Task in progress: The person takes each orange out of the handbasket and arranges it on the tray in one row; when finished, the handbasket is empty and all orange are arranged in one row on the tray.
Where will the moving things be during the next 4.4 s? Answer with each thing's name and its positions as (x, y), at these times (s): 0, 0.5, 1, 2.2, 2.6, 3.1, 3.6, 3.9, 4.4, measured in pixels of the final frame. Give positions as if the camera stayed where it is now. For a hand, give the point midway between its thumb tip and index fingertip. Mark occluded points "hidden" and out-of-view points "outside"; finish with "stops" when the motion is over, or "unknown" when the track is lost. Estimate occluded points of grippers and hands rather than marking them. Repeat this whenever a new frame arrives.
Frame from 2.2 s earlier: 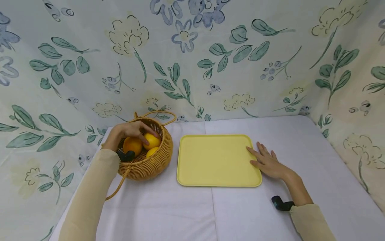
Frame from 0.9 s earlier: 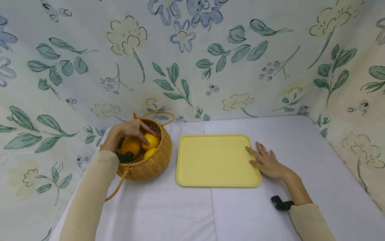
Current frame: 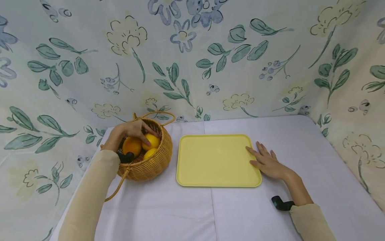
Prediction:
yellowish orange: (150, 141) (149, 139) (142, 132) (205, 142) (208, 149) (206, 146) (196, 141) (193, 140) (189, 139)
left hand: (157, 141) (156, 139) (147, 130) (209, 143) (214, 149) (212, 144) (201, 139) (198, 138) (194, 137)

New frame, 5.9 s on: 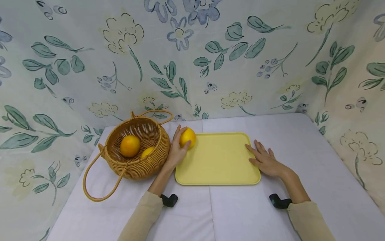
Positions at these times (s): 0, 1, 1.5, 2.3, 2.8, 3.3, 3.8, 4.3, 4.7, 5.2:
deep-colored orange: (130, 146) (130, 146) (130, 146) (130, 146) (130, 146) (130, 146) (134, 148) (136, 149) (141, 142) (143, 142)
left hand: (192, 134) (193, 131) (166, 108) (134, 107) (140, 124) (143, 130) (142, 141) (144, 146) (147, 139) (147, 139)

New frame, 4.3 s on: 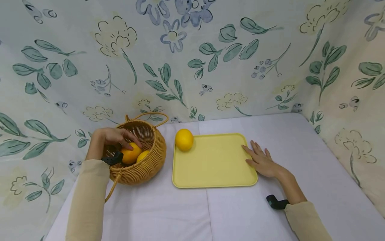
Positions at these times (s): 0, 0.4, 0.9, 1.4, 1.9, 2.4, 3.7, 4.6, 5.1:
deep-colored orange: (131, 153) (137, 145) (138, 145) (139, 145) (140, 146) (140, 144) (149, 114) (207, 127) (219, 139)
left hand: (140, 149) (142, 142) (143, 142) (145, 141) (145, 141) (145, 140) (150, 109) (211, 122) (225, 135)

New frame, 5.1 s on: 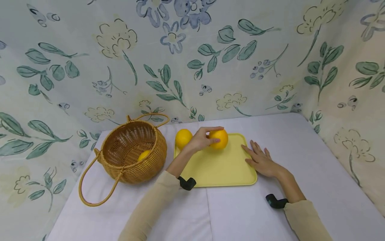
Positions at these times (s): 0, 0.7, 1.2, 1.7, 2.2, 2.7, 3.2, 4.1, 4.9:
deep-colored orange: (218, 139) (214, 139) (214, 139) (205, 139) (201, 139) stops
left hand: (225, 134) (220, 135) (220, 137) (212, 136) (207, 136) (205, 136) stops

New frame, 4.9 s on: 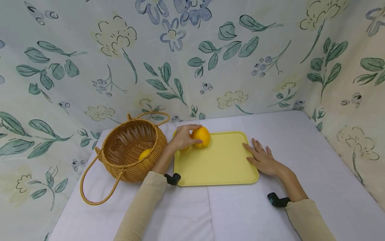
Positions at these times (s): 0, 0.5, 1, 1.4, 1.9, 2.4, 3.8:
left hand: (205, 134) (205, 133) (205, 132) (196, 126) (160, 116) (144, 124) (147, 149)

